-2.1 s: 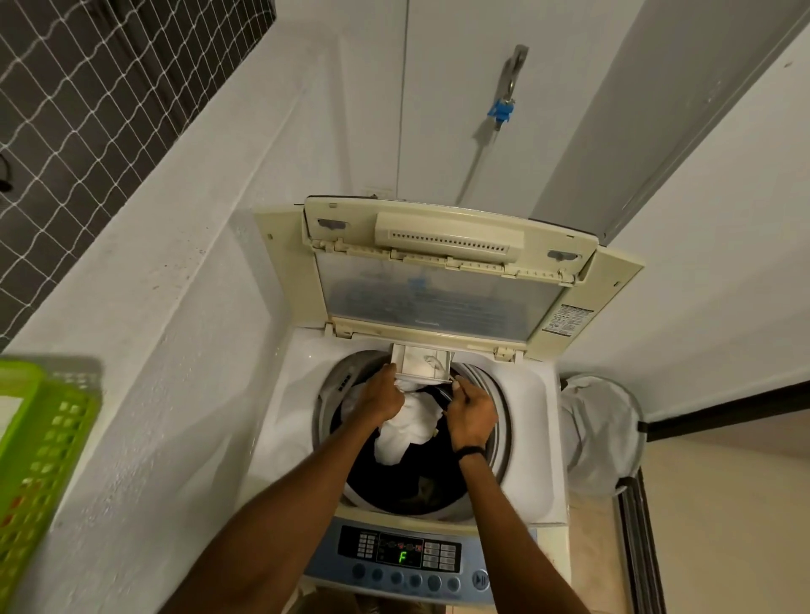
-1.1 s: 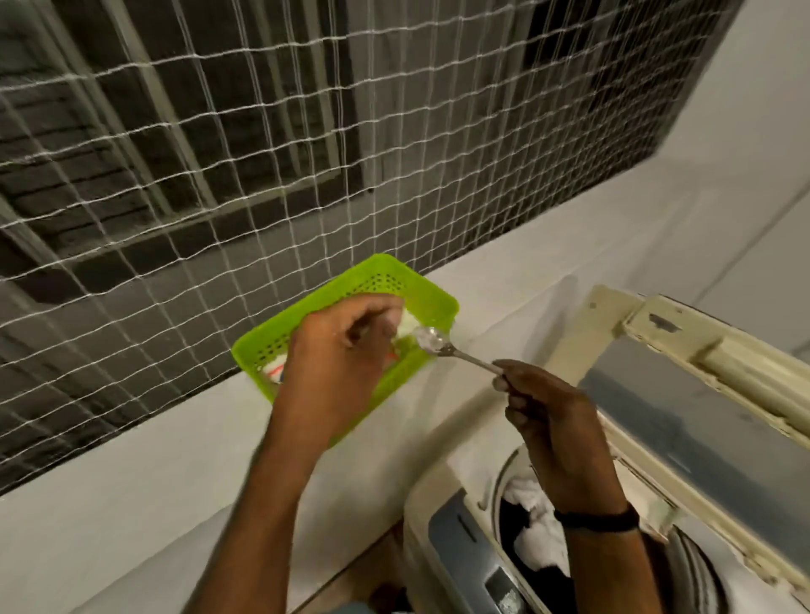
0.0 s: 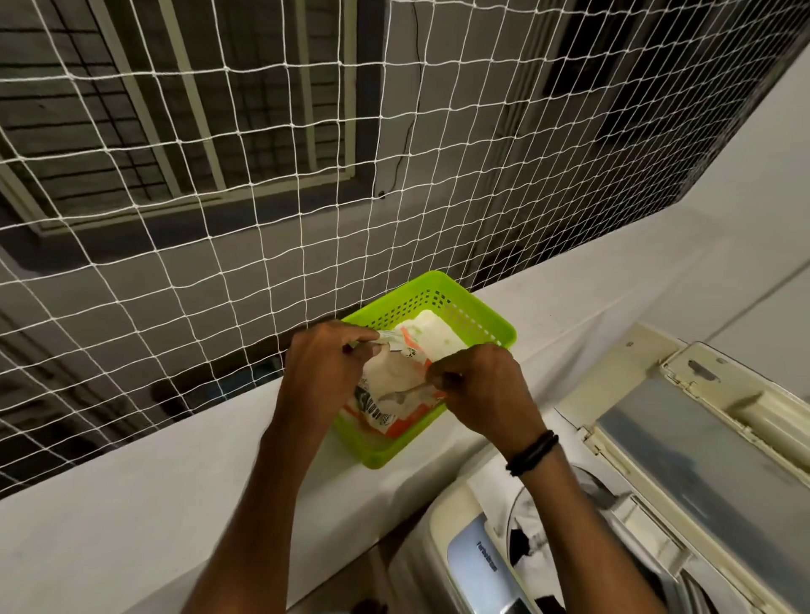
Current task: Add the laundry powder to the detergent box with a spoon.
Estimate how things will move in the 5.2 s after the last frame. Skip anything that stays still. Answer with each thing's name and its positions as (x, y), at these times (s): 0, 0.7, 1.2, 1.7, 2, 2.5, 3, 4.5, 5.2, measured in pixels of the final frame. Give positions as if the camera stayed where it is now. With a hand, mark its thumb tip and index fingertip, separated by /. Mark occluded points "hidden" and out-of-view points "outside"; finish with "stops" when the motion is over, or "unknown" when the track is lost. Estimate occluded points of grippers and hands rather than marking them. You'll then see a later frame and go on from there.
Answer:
metal spoon: (415, 389) (421, 387) (450, 378) (487, 387) (594, 436) (723, 564) (684, 559) (540, 406) (456, 398)
white and orange laundry powder bag: (399, 375) (402, 373) (401, 375) (399, 374) (367, 356) (367, 356) (367, 356) (367, 356) (387, 374)
left hand: (379, 344)/(378, 332) (375, 347)/(375, 335) (383, 344)/(384, 334) (396, 350)/(406, 335) (505, 371)/(518, 359) (632, 508)/(642, 496) (606, 542)/(616, 503) (478, 393)/(487, 384) (342, 356)/(354, 345)
right hand: (443, 382)/(426, 380) (454, 360)/(439, 373) (494, 389)/(482, 381) (537, 404)/(525, 397) (641, 466)/(633, 457) (746, 602)/(746, 590) (689, 594)/(683, 577) (580, 429)/(564, 419) (418, 377)/(411, 379)

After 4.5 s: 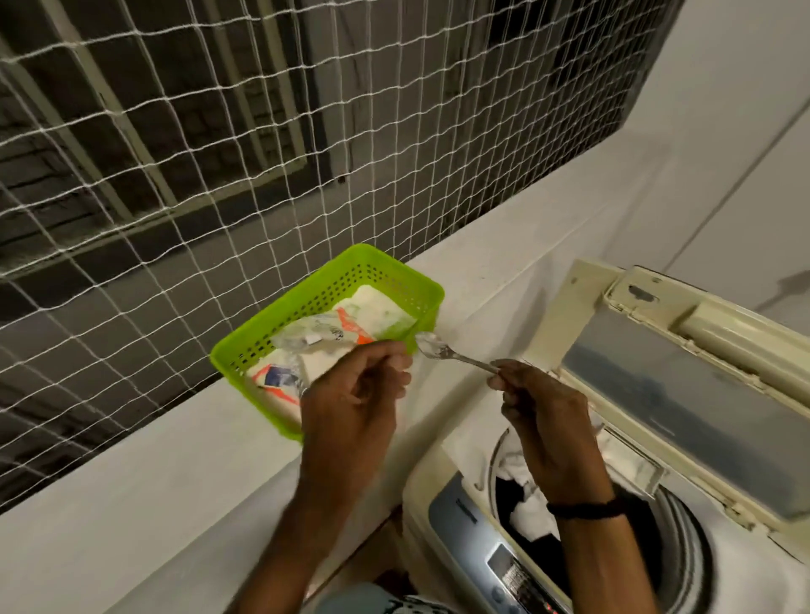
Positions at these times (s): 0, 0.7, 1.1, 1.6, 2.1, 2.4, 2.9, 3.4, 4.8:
metal spoon: (463, 358) (384, 367) (344, 372) (350, 368) (400, 354) (461, 361) (677, 455) (665, 471) (565, 383)
white and orange laundry powder bag: (323, 351) (336, 357) (339, 358) (341, 357) (342, 357) (334, 340) stops
left hand: (382, 358)/(393, 347) (242, 348)/(254, 334) (254, 348)/(263, 333) (253, 349)/(262, 337) (270, 352)/(276, 336) (336, 348)/(346, 338) (541, 410)/(550, 408) (590, 471)/(596, 448) (519, 354)/(524, 343)
right hand: (504, 374)/(487, 367) (339, 353)/(335, 357) (364, 346)/(367, 353) (379, 337)/(376, 344) (443, 356)/(428, 352) (515, 380)/(501, 369) (710, 489)/(708, 474) (677, 487)/(668, 485) (596, 410)/(584, 399)

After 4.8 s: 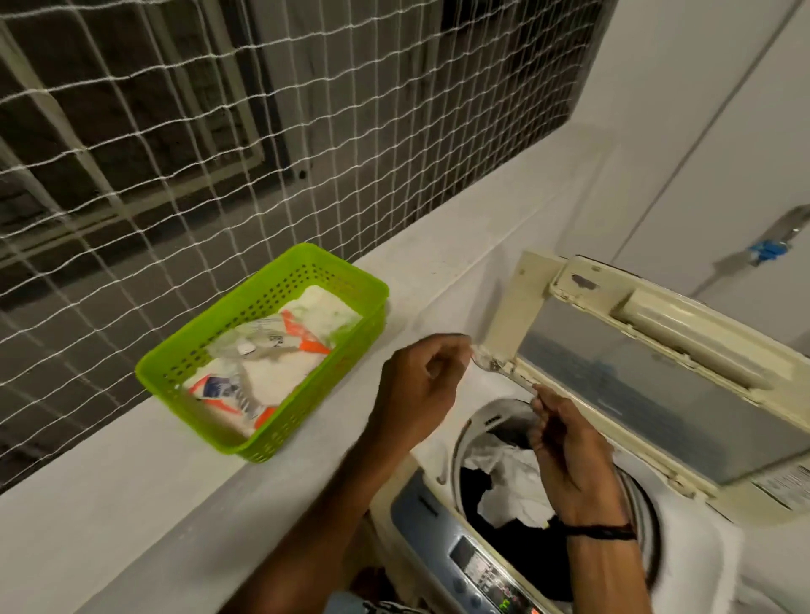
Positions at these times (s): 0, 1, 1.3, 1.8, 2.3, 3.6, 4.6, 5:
metal spoon: (510, 373) (287, 370) (264, 391) (263, 381) (307, 378) (644, 466) (602, 451) (589, 440)
white and orange laundry powder bag: (266, 361) (285, 361) (282, 363) (286, 364) (285, 365) (282, 345) stops
left hand: (458, 349)/(463, 337) (215, 355)/(221, 334) (210, 354)/(217, 337) (201, 351)/(210, 336) (208, 346)/(218, 331) (562, 449)/(570, 449) (555, 456)/(560, 444) (546, 414)/(541, 388)
right hand: (539, 398)/(528, 388) (299, 349)/(304, 365) (272, 362)/(286, 367) (318, 358)/(282, 361) (357, 389)/(336, 379) (656, 491)/(662, 481) (618, 471)/(615, 466) (604, 463)/(602, 458)

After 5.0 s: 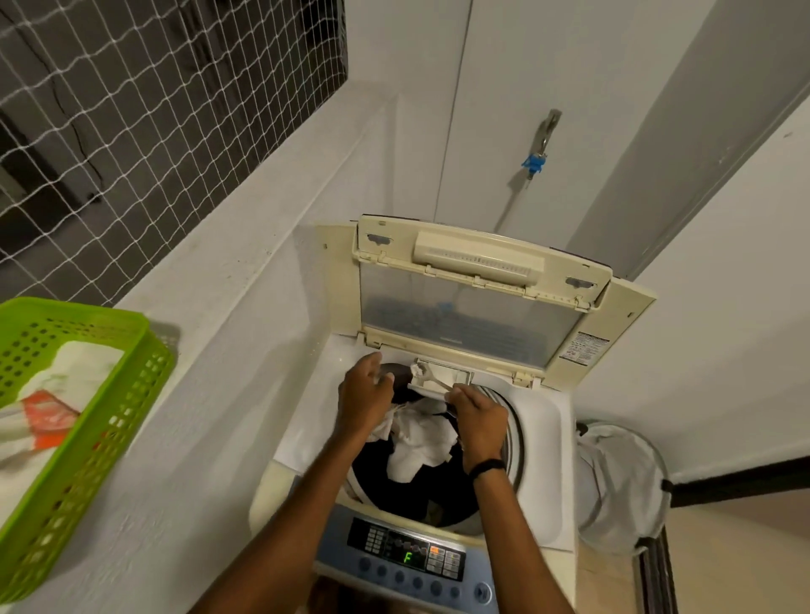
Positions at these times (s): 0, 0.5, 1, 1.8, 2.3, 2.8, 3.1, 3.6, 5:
metal spoon: (434, 380) (344, 349) (43, 432) outside outside outside outside outside (111, 427)
white and orange laundry powder bag: (44, 411) (44, 411) (44, 411) (20, 463) (12, 475) (24, 465) (26, 469) (24, 466) (9, 457)
left hand: (385, 374)/(378, 351) (252, 347)/(244, 309) outside outside outside outside outside outside outside
right hand: (450, 394)/(449, 390) (379, 365)/(376, 358) (106, 420)/(81, 422) outside outside (17, 428)/outside (24, 457)/outside (31, 444)/outside (174, 416)/(154, 408)

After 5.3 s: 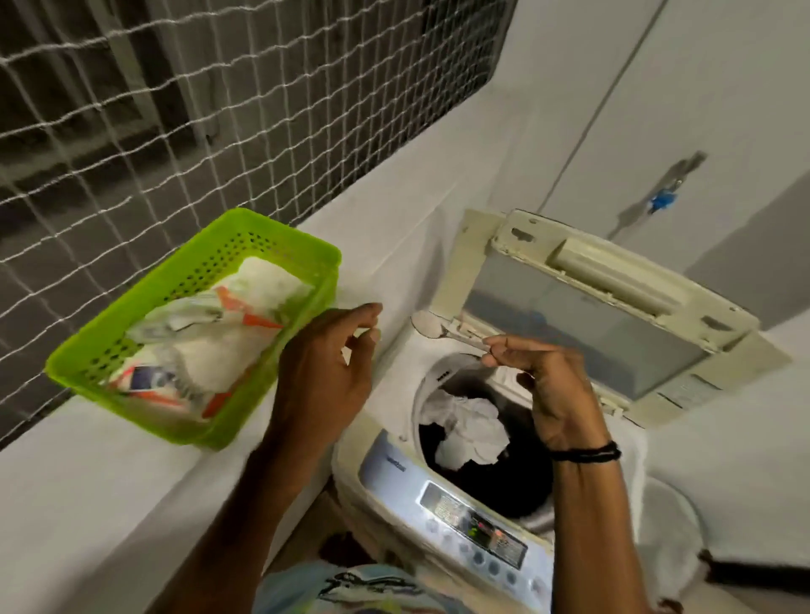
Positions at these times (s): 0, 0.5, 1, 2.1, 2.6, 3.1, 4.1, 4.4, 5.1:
metal spoon: (456, 335) (564, 379) (545, 390) (492, 326) (288, 325) (224, 347) (250, 338) (285, 322) (510, 357)
left hand: (366, 332)/(378, 306) (483, 387)/(487, 374) (495, 392)/(499, 375) (460, 293)/(455, 268) (159, 248)/(151, 215) (96, 302)/(96, 279) (103, 295)/(108, 271) (124, 278)/(135, 257) (429, 284)/(441, 277)
right hand: (494, 357)/(486, 344) (577, 399)/(580, 392) (551, 411)/(547, 404) (511, 349)/(504, 343) (336, 319)/(325, 316) (258, 331)/(257, 349) (304, 315)/(281, 313) (333, 323)/(322, 321) (550, 386)/(544, 371)

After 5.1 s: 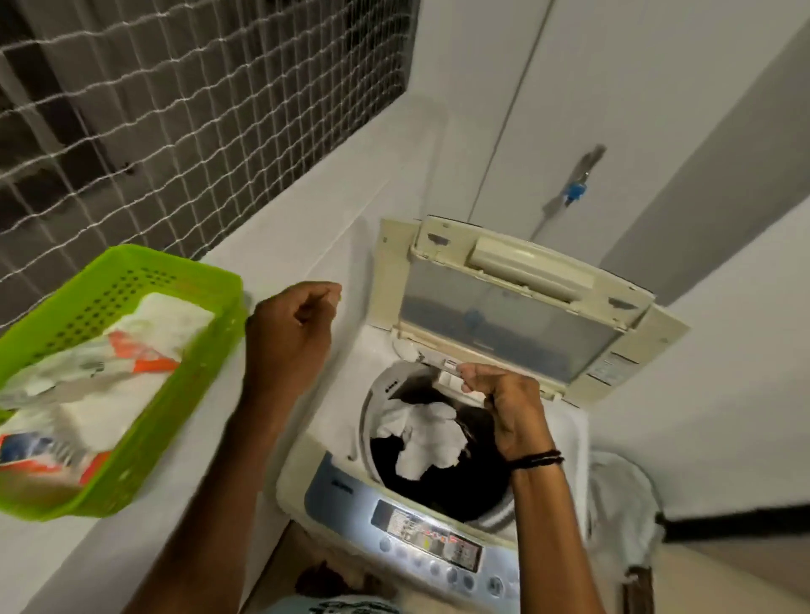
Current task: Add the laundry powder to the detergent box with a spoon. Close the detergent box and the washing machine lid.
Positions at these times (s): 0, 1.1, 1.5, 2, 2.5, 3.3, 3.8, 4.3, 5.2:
metal spoon: (433, 362) (492, 384) (489, 386) (401, 342) (109, 395) (56, 426) hidden hidden hidden
left hand: (334, 301)/(346, 292) (438, 396)/(446, 382) (432, 384)/(434, 372) (346, 344)/(349, 328) outside outside outside (396, 444)/(394, 436) (445, 380)/(449, 385)
right hand: (474, 385)/(466, 372) (503, 402)/(501, 393) (500, 406)/(502, 402) (428, 357)/(421, 348) (143, 375)/(142, 385) (35, 459)/(94, 472) (148, 423)/(151, 423) (460, 454)/(459, 475) (482, 399)/(496, 408)

